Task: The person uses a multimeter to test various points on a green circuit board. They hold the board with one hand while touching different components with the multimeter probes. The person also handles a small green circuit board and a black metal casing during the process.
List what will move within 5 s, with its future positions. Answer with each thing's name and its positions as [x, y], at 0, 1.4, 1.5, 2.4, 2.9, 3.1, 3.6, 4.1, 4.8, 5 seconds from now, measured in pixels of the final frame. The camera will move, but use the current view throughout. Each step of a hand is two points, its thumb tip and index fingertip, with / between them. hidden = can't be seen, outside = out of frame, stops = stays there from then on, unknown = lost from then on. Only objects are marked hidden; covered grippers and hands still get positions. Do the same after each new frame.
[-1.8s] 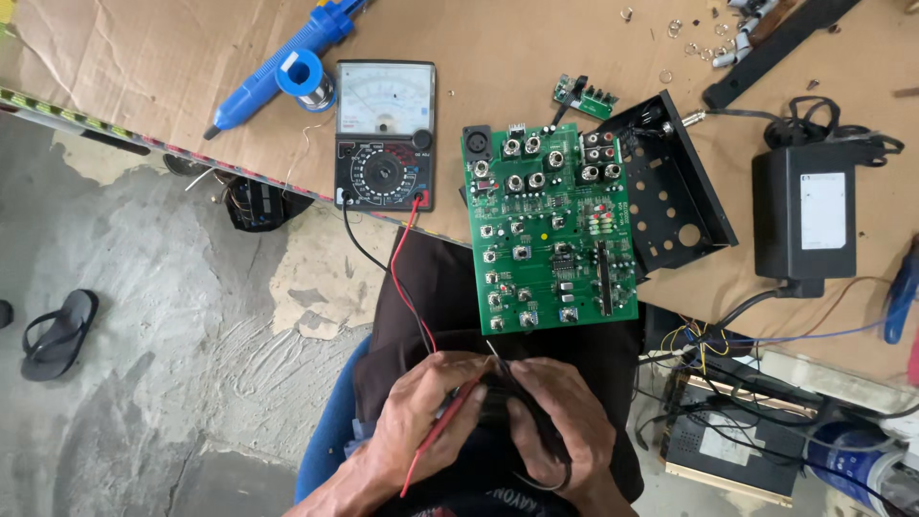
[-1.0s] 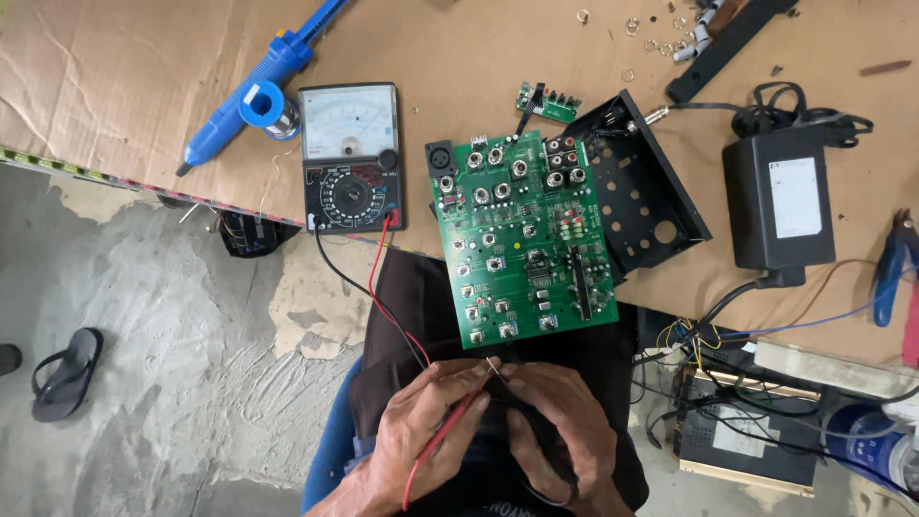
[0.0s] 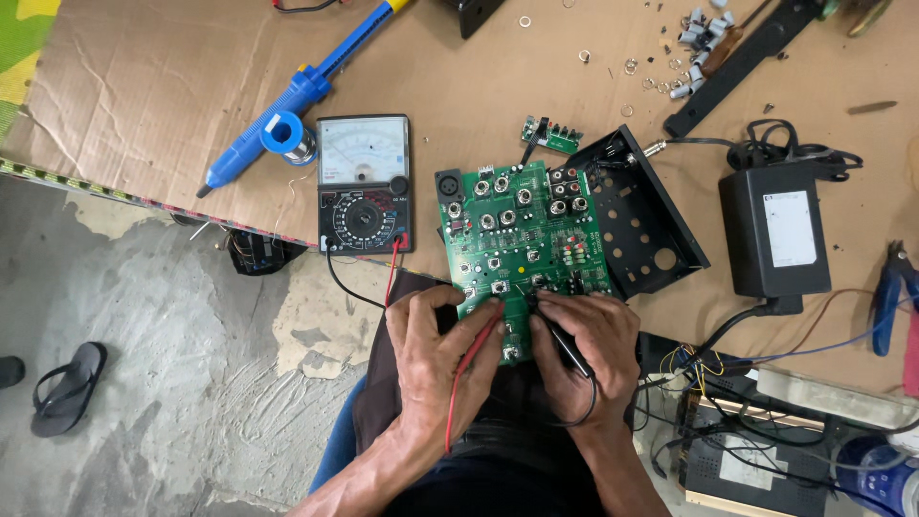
red multimeter probe: [478, 342] [414, 285] stops
black multimeter probe: [563, 339] [508, 298] [506, 298] [504, 292] stops
left hand: [496, 321]/[498, 303] [436, 277]/[437, 264] stops
right hand: [532, 317]/[538, 305] [474, 283]/[479, 267] [474, 288]/[477, 265] [475, 280]/[476, 262] stops

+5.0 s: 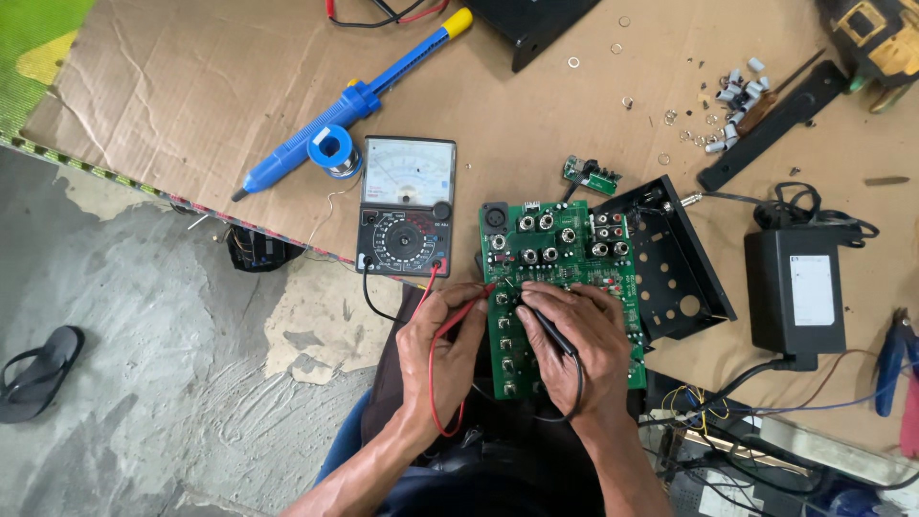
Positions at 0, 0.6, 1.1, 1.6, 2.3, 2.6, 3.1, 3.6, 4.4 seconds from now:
red multimeter probe: [462, 312] [462, 305] [468, 303] [467, 302] [468, 297] stops
black multimeter probe: [551, 329] [561, 319] [550, 318] [550, 317] [553, 318] [551, 318] [552, 318] [552, 320] [588, 339]
left hand: [483, 303]/[482, 293] [485, 298]/[484, 284] stops
right hand: [520, 315]/[524, 295] [533, 317]/[541, 288] [523, 306]/[527, 293] [524, 305]/[526, 292] [523, 306]/[525, 291] [525, 308]/[527, 292] [528, 305]/[528, 291] [526, 306]/[529, 295] [557, 316]/[563, 300]

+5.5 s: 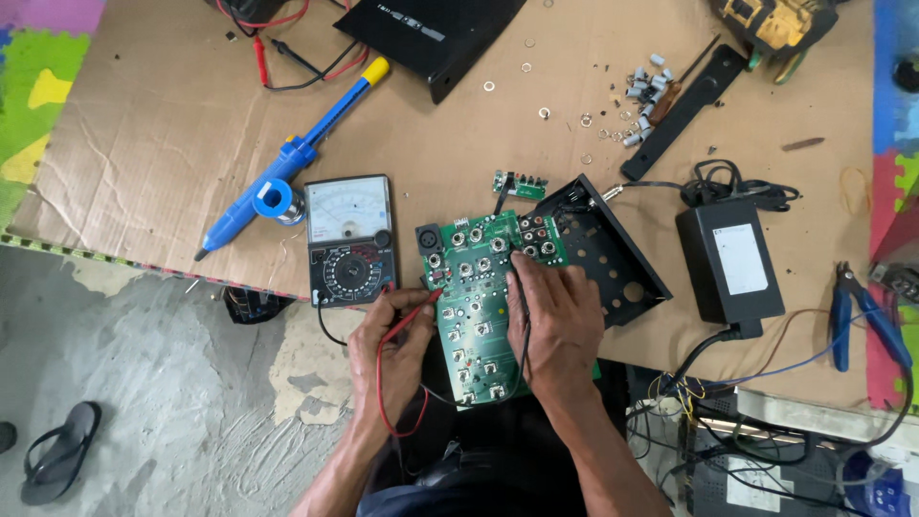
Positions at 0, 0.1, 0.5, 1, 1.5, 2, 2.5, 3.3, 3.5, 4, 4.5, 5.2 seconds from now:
red multimeter probe: [411, 317] [411, 317] [414, 317] [414, 351] [497, 424] [506, 318] [514, 305] [516, 304] [514, 304] [494, 346] [488, 387] [485, 388]
black multimeter probe: [520, 293] [520, 294] [528, 297] [573, 343] [554, 434] [622, 327] [586, 281] [575, 273] [575, 271] [634, 315] [567, 348] [554, 346]
left hand: [429, 312]/[428, 299] [431, 311]/[429, 297] [433, 312]/[431, 298] [426, 348]/[421, 323] [526, 426]/[528, 405] [526, 315]/[524, 303] [534, 304]/[536, 291] [532, 304]/[537, 295] [530, 304]/[535, 295] [518, 334]/[521, 319] [504, 364]/[505, 348] [503, 363]/[499, 351]
right hand: [506, 278]/[516, 255] [507, 275]/[510, 259] [512, 278]/[513, 261] [556, 331]/[566, 301] [530, 414]/[528, 386] [607, 302]/[605, 279] [548, 273]/[572, 258] [551, 280]/[565, 273] [550, 279]/[564, 273] [605, 295]/[603, 263] [545, 322]/[548, 304] [529, 323]/[534, 303]

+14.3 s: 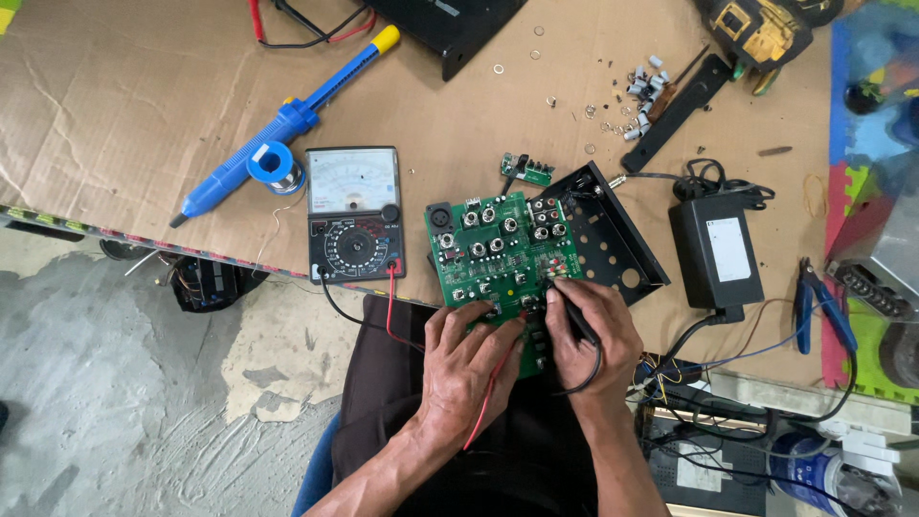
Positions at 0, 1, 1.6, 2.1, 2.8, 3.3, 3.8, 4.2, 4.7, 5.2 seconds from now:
red multimeter probe: [501, 362] [508, 356] [508, 356] [503, 358] [514, 277] [520, 276] [522, 276] [522, 275] [521, 276] [502, 274]
black multimeter probe: [579, 317] [579, 319] [580, 320] [622, 327] [581, 325] [580, 321] [582, 313] [587, 313] [583, 314] [573, 316]
left hand: [519, 338]/[522, 325] [523, 337]/[528, 322] [526, 337]/[528, 320] [524, 341]/[525, 325] [531, 274]/[535, 262] [538, 281]/[541, 267] [540, 279]/[540, 271] [537, 282]/[540, 272] [537, 280]/[542, 269] [520, 273]/[527, 259]
right hand: [551, 295]/[558, 280] [558, 294]/[564, 278] [557, 294]/[564, 279] [595, 298]/[602, 282] [554, 293]/[562, 293] [556, 293]/[563, 293] [556, 288]/[566, 288] [555, 291]/[565, 288] [550, 290]/[563, 289] [551, 287]/[558, 284]

